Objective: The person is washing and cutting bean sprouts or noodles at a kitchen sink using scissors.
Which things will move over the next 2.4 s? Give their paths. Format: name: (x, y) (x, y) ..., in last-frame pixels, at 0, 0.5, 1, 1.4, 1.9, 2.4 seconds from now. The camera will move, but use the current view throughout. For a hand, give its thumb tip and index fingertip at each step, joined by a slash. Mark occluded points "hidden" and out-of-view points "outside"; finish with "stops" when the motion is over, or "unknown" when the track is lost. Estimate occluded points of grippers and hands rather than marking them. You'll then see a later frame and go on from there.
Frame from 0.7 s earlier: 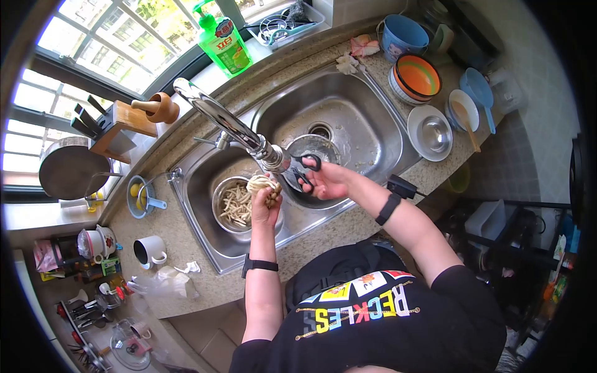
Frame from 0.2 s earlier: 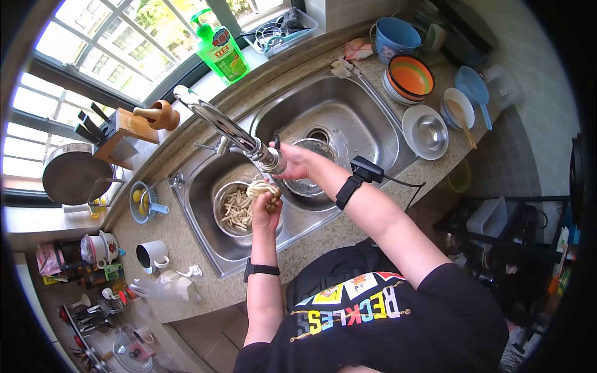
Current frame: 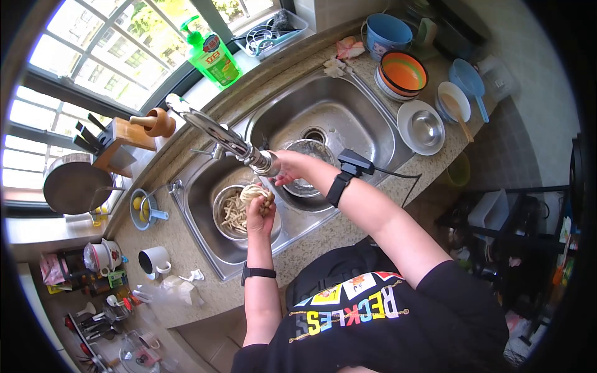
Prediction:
black-handled scissors: (296, 155) (360, 170) (424, 169) (435, 166) stops
bunch of pale mushrooms: (257, 197) (270, 190) (284, 184) stops
left hand: (262, 196)/(259, 183) (276, 192)/(274, 177) (289, 183)/(289, 170) (291, 186)/(291, 171) (302, 184)/(299, 171) (294, 182)/(291, 171)
right hand: (264, 154)/(260, 166) (372, 183)/(382, 176) (428, 178)/(436, 167) (441, 172)/(445, 158) (321, 168)/(321, 165) (291, 172)/(287, 169)

